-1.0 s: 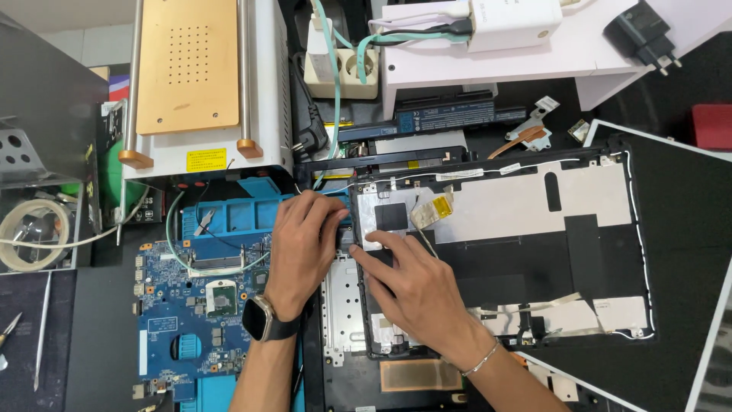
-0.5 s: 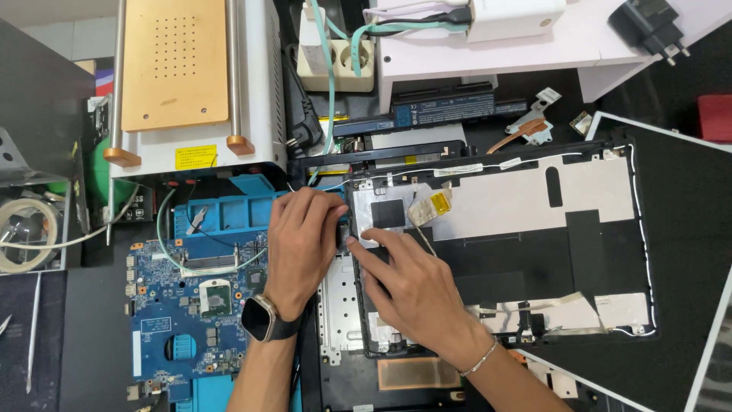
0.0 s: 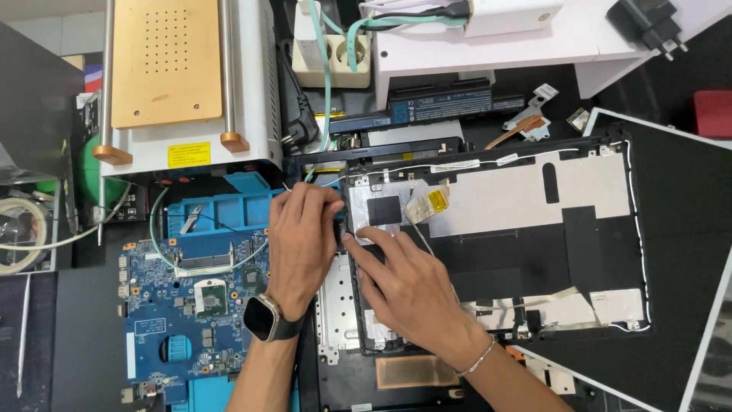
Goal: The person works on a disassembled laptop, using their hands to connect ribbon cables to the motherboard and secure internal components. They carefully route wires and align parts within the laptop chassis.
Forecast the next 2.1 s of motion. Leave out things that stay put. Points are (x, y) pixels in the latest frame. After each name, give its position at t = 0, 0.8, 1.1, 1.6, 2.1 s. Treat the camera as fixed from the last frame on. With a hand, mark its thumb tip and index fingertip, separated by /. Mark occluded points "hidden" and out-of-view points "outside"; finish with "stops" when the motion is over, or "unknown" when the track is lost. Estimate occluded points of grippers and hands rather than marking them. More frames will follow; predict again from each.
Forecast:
left hand: (337, 204)/(332, 200) (339, 199)/(333, 197) (335, 200)/(329, 197) (327, 205)/(317, 204) (338, 188)/(330, 184)

